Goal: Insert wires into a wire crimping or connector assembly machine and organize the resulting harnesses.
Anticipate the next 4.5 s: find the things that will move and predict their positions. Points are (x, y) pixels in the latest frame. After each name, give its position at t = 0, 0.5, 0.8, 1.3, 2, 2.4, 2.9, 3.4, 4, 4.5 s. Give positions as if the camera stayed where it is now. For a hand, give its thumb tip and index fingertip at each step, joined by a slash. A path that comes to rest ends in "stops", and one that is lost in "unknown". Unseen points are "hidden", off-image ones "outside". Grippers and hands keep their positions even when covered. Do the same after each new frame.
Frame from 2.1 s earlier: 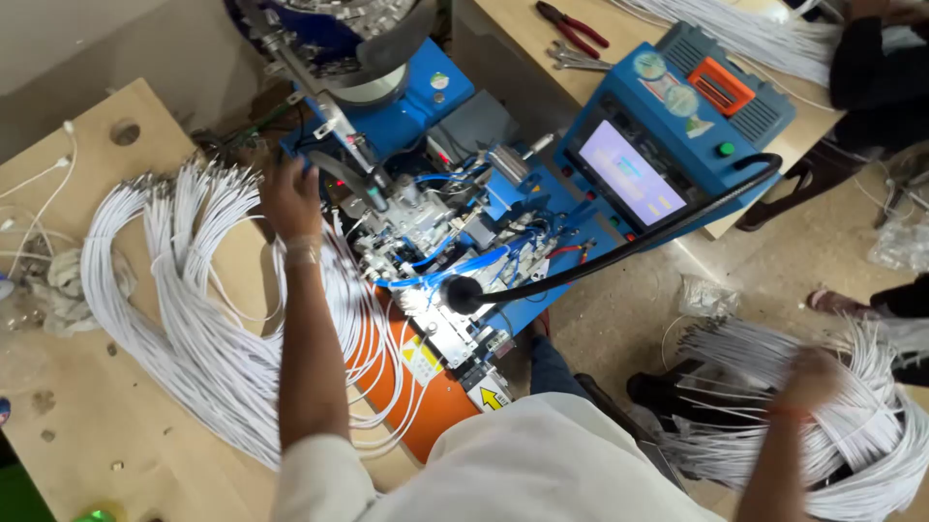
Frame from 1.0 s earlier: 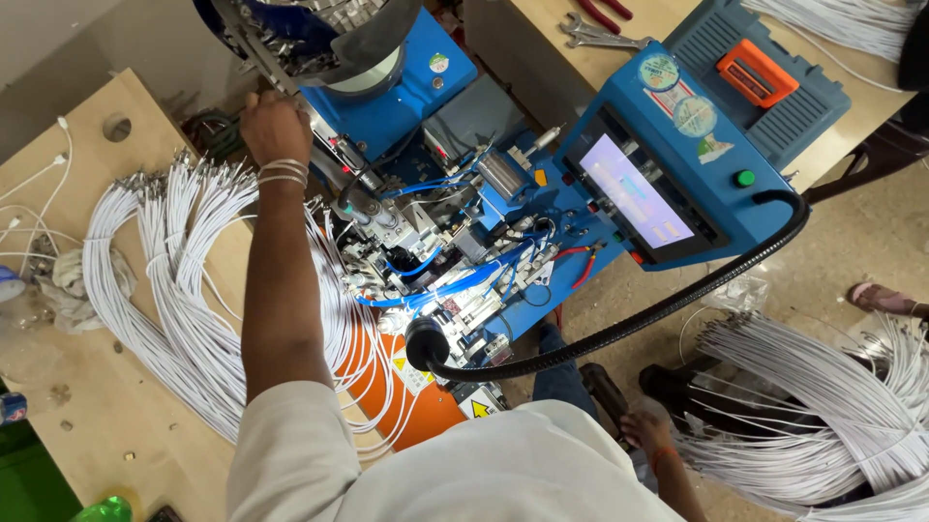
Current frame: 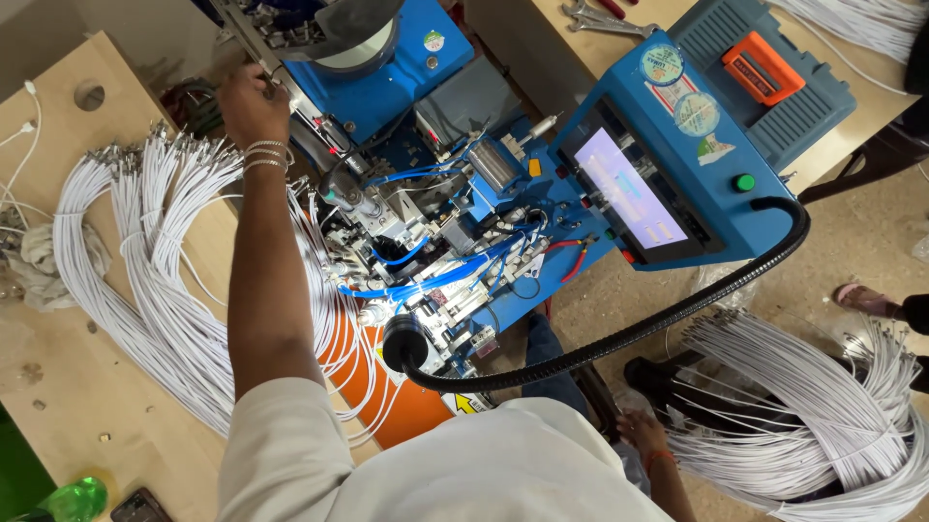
left hand: (283, 91)/(264, 73) (283, 88)/(258, 55) (274, 80)/(262, 62) (255, 76)/(252, 63) (241, 93)/(247, 77) (233, 145)/(228, 137) (325, 361)/(290, 357) (346, 372)/(301, 369) (350, 375)/(307, 371) (245, 326)/(213, 327)
right hand: (632, 411)/(624, 408) (635, 409)/(629, 407) (633, 410)/(626, 407) (636, 407)/(626, 407) (626, 401)/(621, 395) (619, 392)/(613, 390) (592, 373)/(584, 371) (582, 376)/(577, 373) (565, 368)/(567, 368) (571, 343)/(570, 337)

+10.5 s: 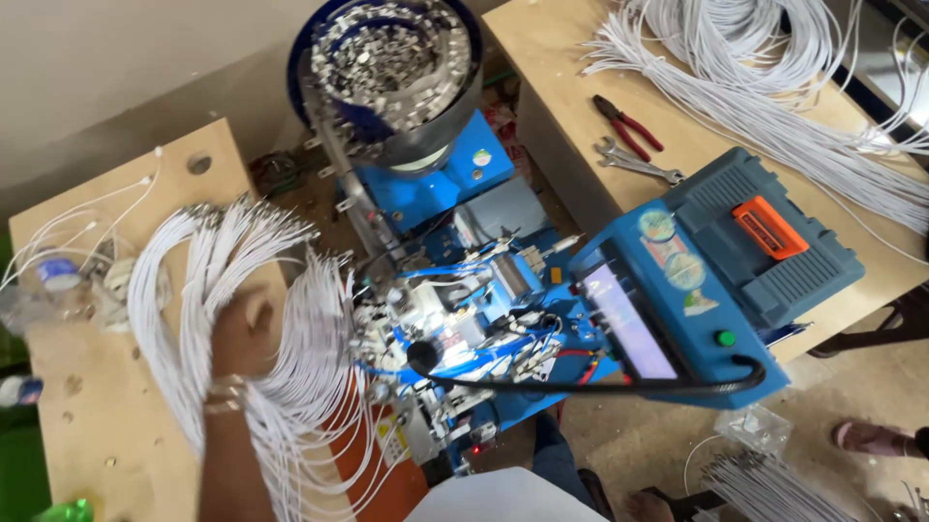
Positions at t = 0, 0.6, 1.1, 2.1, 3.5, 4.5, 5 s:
left hand: (271, 306)/(265, 289) (355, 463)/(325, 450) (351, 470)/(326, 458) (358, 462)/(333, 452) (363, 464)/(340, 453) (368, 461)/(344, 446) (366, 459)/(341, 444)
right hand: (647, 482)/(627, 487) (601, 458)/(596, 463) (612, 449)/(602, 449) outside/(569, 504) (621, 394)/(621, 394) (615, 353)/(594, 353) (620, 374)/(588, 367)

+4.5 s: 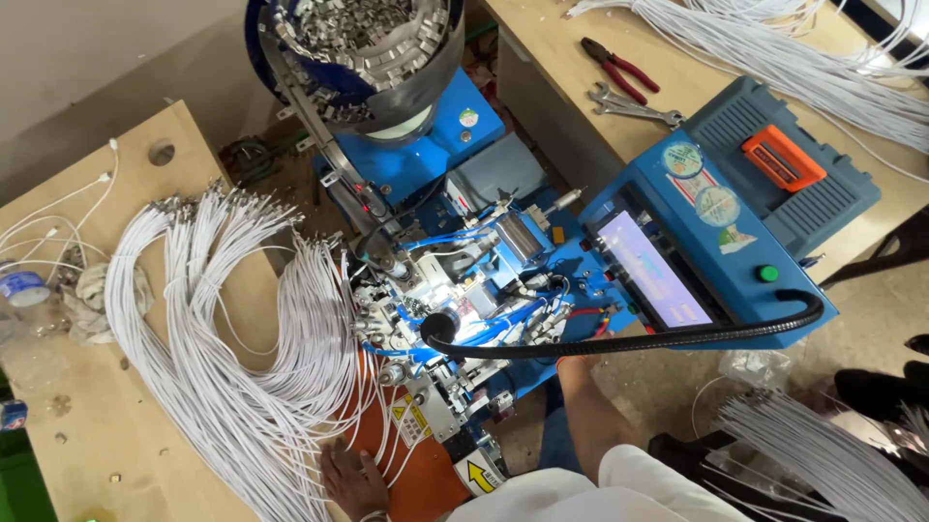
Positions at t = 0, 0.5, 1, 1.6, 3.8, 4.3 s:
left hand: (363, 449)/(335, 435) (361, 447)/(333, 433) (356, 442)/(326, 429) (364, 442)/(336, 433) (341, 416)/(317, 408) (336, 467)/(309, 462)
right hand: (614, 321)/(591, 323) (617, 343)/(584, 338) (579, 422)/(568, 436) (564, 416)/(570, 411) unknown

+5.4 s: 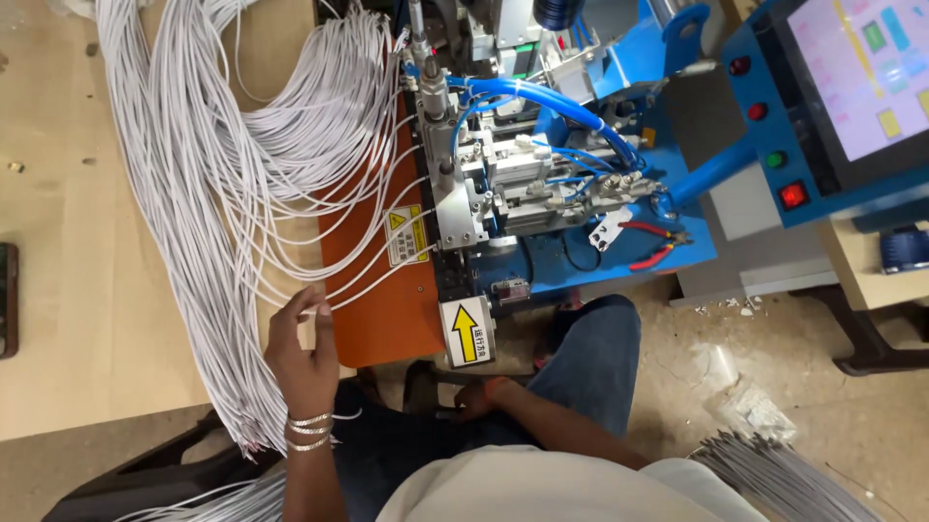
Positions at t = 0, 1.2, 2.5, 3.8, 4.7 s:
single white cable: (366, 290) (348, 301) (385, 288) stops
left hand: (325, 307)/(311, 289) (306, 315)/(293, 307) outside outside outside
right hand: (455, 427)/(459, 411) (442, 419)/(449, 407) (566, 284)/(560, 288) (563, 290)/(567, 297) (560, 291)/(564, 297)

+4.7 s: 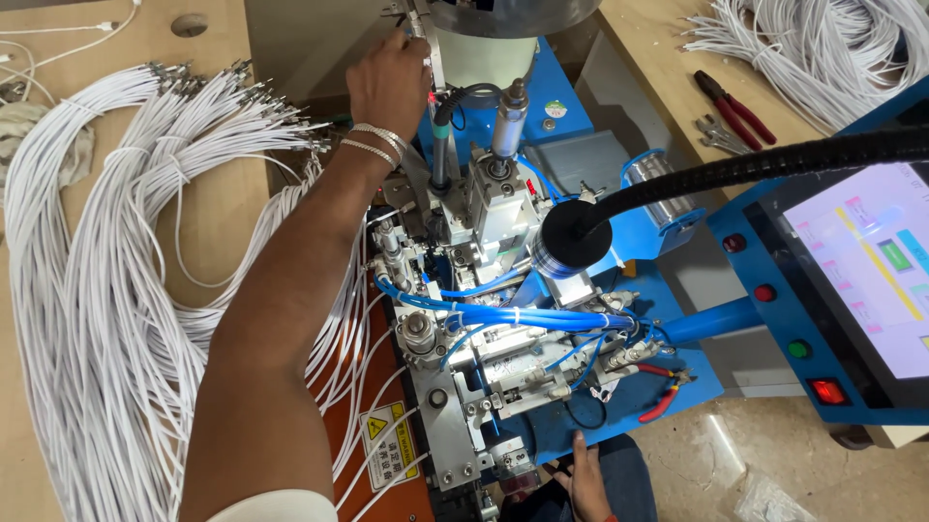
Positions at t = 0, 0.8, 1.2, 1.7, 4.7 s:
left hand: (425, 73)/(422, 62) (423, 47)/(412, 30) (408, 19)/(409, 18) (408, 19)/(406, 18) (252, 48)/outside

